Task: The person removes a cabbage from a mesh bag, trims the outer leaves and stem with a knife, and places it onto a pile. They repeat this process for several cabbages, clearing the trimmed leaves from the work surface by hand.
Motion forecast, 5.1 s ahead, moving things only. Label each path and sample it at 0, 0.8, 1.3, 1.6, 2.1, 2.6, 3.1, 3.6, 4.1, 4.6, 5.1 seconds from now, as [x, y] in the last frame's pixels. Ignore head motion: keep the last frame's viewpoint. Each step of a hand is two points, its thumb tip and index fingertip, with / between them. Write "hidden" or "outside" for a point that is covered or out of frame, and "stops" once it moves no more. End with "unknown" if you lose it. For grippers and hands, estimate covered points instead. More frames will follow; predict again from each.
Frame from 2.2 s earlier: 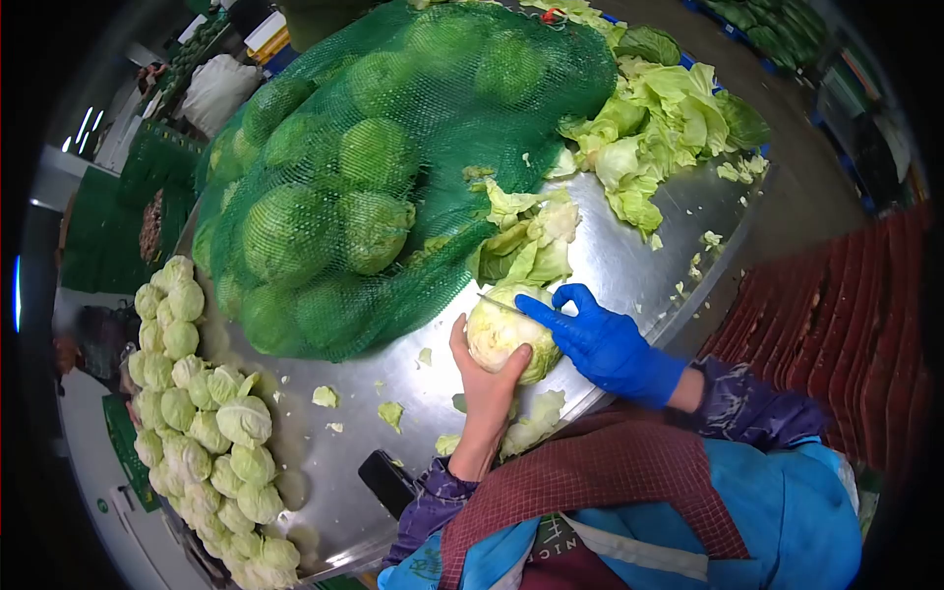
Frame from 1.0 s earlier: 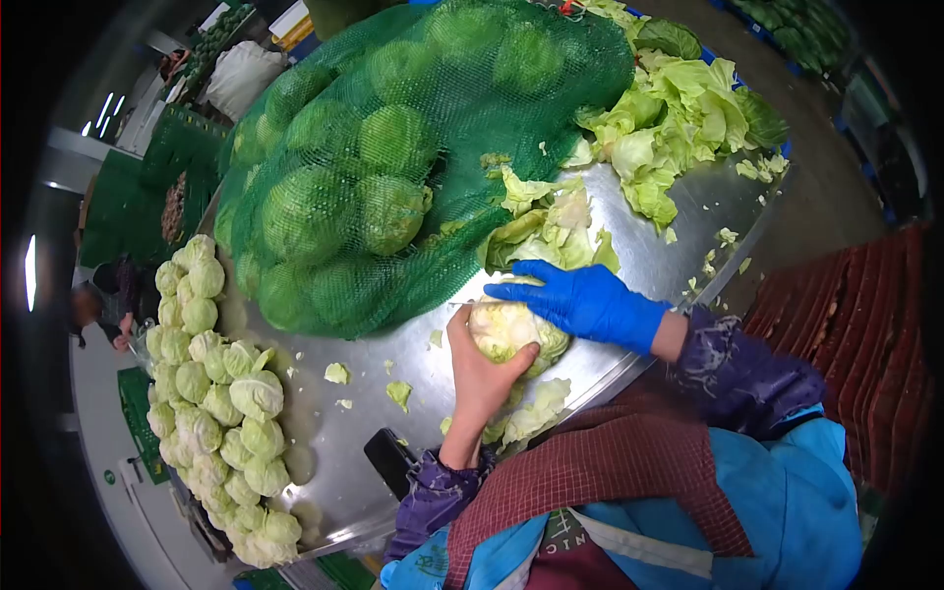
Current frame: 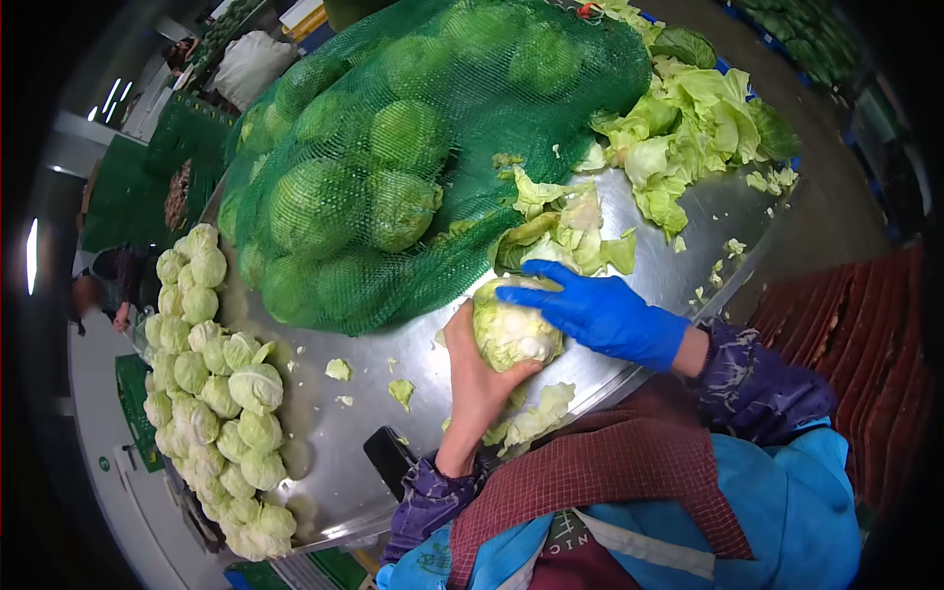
pale green cabbage: [518, 322] [492, 337] [519, 323] [517, 321] [533, 344] [486, 367] [516, 349] [519, 372] [475, 392] [470, 387] [435, 397]
trimming knife: [516, 305] [500, 264] [515, 300] [492, 283] [518, 241] [510, 242] [501, 242] [492, 243] [496, 261] [503, 309] [472, 293]
left hand: [538, 366]/[468, 304] [503, 366]/[443, 323] [535, 344]/[466, 302] [539, 335]/[466, 293] [546, 369]/[483, 315] [511, 370]/[430, 340] [549, 369]/[473, 317] [540, 411]/[487, 349] [504, 410]/[448, 356] [500, 398]/[447, 357] [495, 425]/[437, 363]
right hand: [542, 321]/[503, 292] [523, 307]/[516, 283] [554, 323]/[520, 290] [539, 302]/[503, 274] [532, 261]/[531, 238] [575, 299]/[565, 241] [518, 291]/[493, 261] [512, 267]/[510, 245] [519, 285]/[503, 249] [518, 326]/[519, 310] [510, 322]/[511, 320]

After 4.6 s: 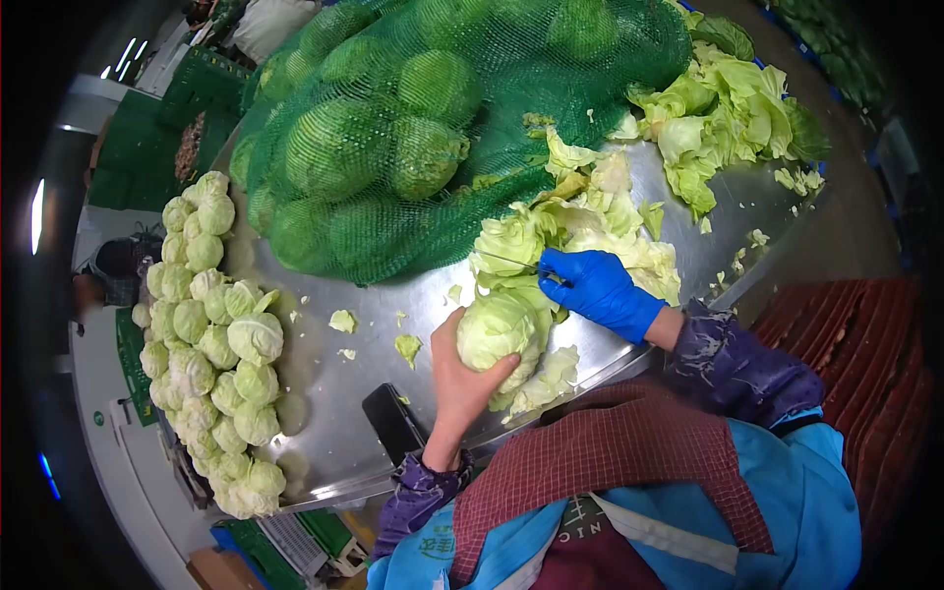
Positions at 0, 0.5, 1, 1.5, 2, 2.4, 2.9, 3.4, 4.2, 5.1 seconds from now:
pale green cabbage: [499, 336] [487, 346] [477, 341] [468, 345] [468, 346] [326, 395] [300, 445] stops
large green cabbage: [335, 149] [335, 149] [335, 149] [335, 149] [335, 149] [335, 149] [335, 149] [335, 149] [361, 167] [550, 281]
trimming knife: [525, 267] [498, 243] [494, 215] [454, 268] [422, 244] [490, 233] [542, 197] [596, 163] [408, 123] [588, 256]
green mesh bag: [450, 115] [450, 115] [450, 115] [450, 115] [450, 115] [450, 115] [450, 115] [435, 91] [419, 108] [448, 112]
bunch of green cabbage leaves: [583, 236] [583, 236] [583, 236] [583, 236] [583, 236] [583, 236] [595, 200] [707, 142] [710, 169] [710, 169]
left hand: [514, 361]/[461, 313] [508, 388]/[452, 317] [484, 366]/[423, 312] [408, 349]/[454, 311] [489, 379]/[493, 332] [301, 424]/[316, 390] [277, 372]/[288, 355] [419, 125]/[420, 133] [329, 180]/[345, 193] [571, 303]/[500, 245]
right hand: [540, 286]/[542, 269] [537, 278]/[536, 276] [533, 267]/[529, 223] [502, 329]/[473, 255] [474, 304]/[463, 242] [533, 288]/[520, 240] [590, 292]/[566, 268] [627, 204]/[618, 186] [408, 133]/[417, 171] [625, 295]/[609, 256]

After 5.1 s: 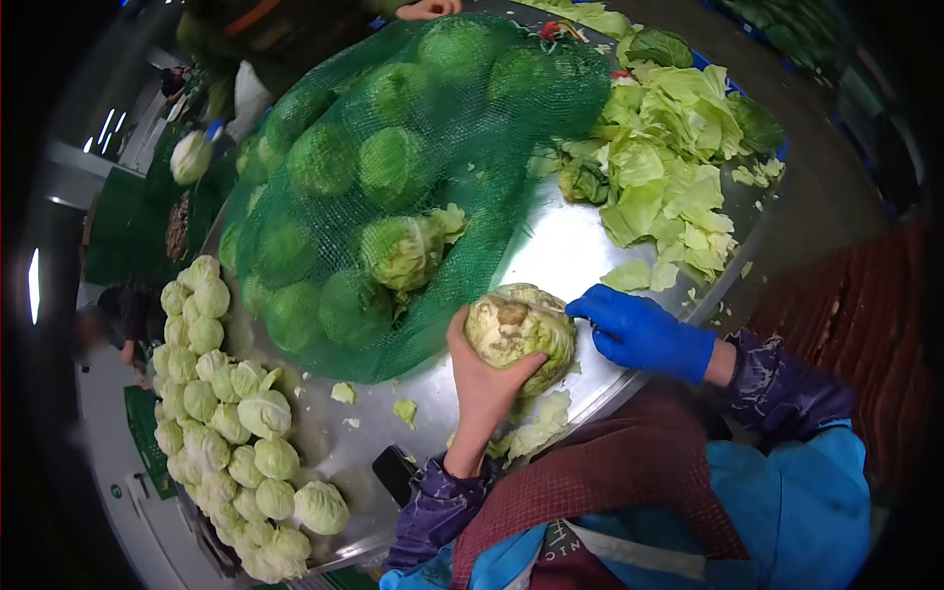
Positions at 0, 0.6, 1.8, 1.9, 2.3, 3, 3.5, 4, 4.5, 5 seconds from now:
large green cabbage: [519, 336] [540, 309] [501, 339] [505, 340] [537, 327] [505, 349] [505, 343] [514, 336] [488, 356] [482, 360]
trimming knife: [549, 308] [555, 281] [672, 143] [658, 160] [552, 280] [525, 268] [485, 334] [502, 301] [521, 284] [537, 268]
bunch of green cabbage leaves: [659, 206] [659, 206] [690, 102] [698, 80] [697, 111] stops
cabbage stem slice: hidden hidden [653, 136] [660, 106] [660, 114] stops
left hand: [539, 354]/[468, 311] [570, 289]/[489, 257] [510, 375]/[445, 325] [512, 375]/[453, 327] [553, 349]/[487, 303] [498, 382]/[448, 332] [518, 363]/[450, 332] [530, 352]/[461, 320] [494, 387]/[441, 347] [480, 383]/[430, 349]
right hand: [590, 338]/[568, 304] [597, 297]/[586, 276] [679, 156]/[681, 149] [680, 115]/[685, 114] [587, 306]/[568, 278] [536, 310]/[535, 284] [549, 341]/[506, 314] [527, 297]/[489, 276] [521, 326]/[527, 261] [547, 306]/[538, 283]

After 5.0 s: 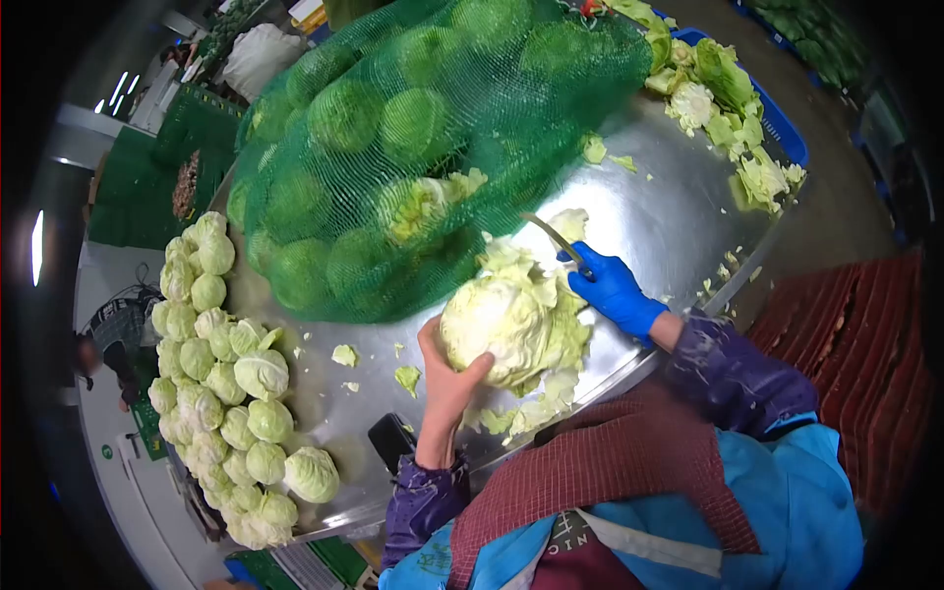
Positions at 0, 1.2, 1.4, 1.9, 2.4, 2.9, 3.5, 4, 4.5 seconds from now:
large green cabbage: [494, 329] [496, 288] [519, 296] [526, 289] [509, 309] [519, 291] [537, 280] [520, 318] [515, 300]
trimming knife: [558, 240] [479, 236] [534, 220] [500, 242] [562, 231] [556, 199] [497, 206] [489, 244] [479, 289]
bunch of pale cabbage leaves: [561, 317] [561, 317] [561, 317] [561, 317] [561, 317] [561, 317] [561, 317] [554, 266] [537, 246]
left hand: [491, 352]/[441, 314] [518, 292]/[447, 270] [536, 318]/[467, 271] [555, 308]/[484, 261] [516, 353]/[455, 289] [539, 314]/[466, 267] [557, 305]/[493, 254] [536, 365]/[467, 307] [544, 330]/[467, 292]
right hand: [565, 280]/[557, 256] [537, 249]/[498, 223] [569, 249]/[540, 221] [550, 261]/[506, 233] [572, 261]/[570, 239] [595, 250]/[577, 209] [535, 228]/[506, 203] [555, 240]/[541, 205] [549, 285]/[490, 280]

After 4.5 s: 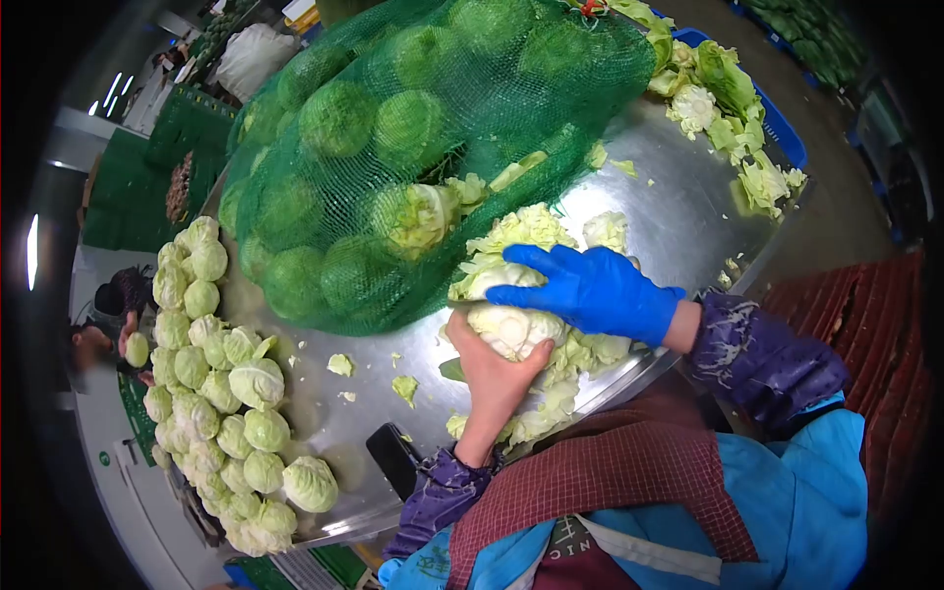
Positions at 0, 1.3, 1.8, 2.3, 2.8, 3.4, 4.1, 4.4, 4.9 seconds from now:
large green cabbage: [515, 311] [529, 348] [483, 331] [461, 349] [483, 355] [517, 344] [515, 301] [516, 296] [516, 338]
trimming knife: [479, 302] [556, 245] [486, 291] [489, 250] [492, 263] [497, 280] [521, 295] [513, 261] [568, 245]
bunch of pale cabbage leaves: [538, 258] [544, 278] [493, 258] [498, 276] [607, 187] stops
left hand: [545, 342]/[466, 303] [554, 379]/[496, 337] [490, 343]/[432, 310] [434, 351]/[427, 325] [419, 358]/[465, 334] [513, 391]/[459, 315] [545, 316]/[467, 271] [542, 290]/[461, 259] [549, 374]/[471, 325]
right hand: [551, 297]/[491, 294] [563, 271]/[568, 253] [510, 333]/[512, 292] [522, 280]/[507, 258] [570, 273]/[558, 221] [522, 314]/[508, 294] [575, 310]/[567, 298] [560, 269]/[554, 257] [593, 279]/[577, 260]

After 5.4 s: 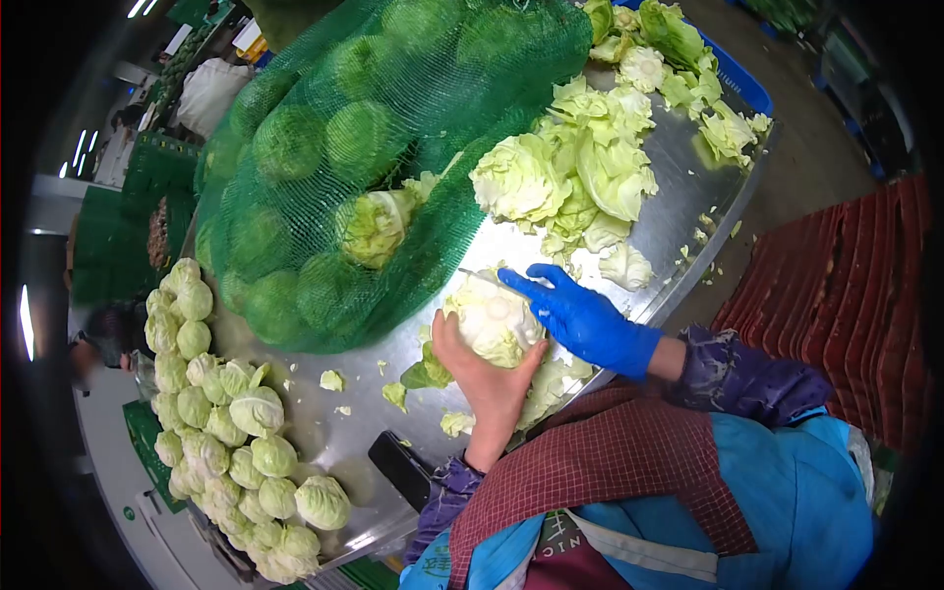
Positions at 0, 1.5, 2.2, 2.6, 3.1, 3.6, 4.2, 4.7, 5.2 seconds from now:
large green cabbage: [493, 319] [464, 375] [466, 374] [468, 369] [467, 370] [463, 366] [507, 381] [452, 365] [448, 365]
trimming knife: [496, 283] [454, 343] [442, 312] [436, 299] [427, 279] [455, 323] [414, 284] [403, 289] [415, 318]
left hand: [539, 341]/[452, 313] [513, 396]/[414, 364] [497, 394]/[422, 357] [490, 398]/[415, 346] [444, 392]/[423, 349] [461, 393]/[410, 347] [494, 413]/[434, 337] [391, 380]/[427, 335] [393, 379]/[436, 336]
right hand: [537, 306]/[507, 271] [489, 381]/[480, 344] [470, 348]/[461, 329] [502, 339]/[480, 279] [508, 334]/[488, 284] [492, 350]/[473, 300] [481, 324]/[471, 285] [498, 361]/[451, 294] [471, 341]/[469, 318]

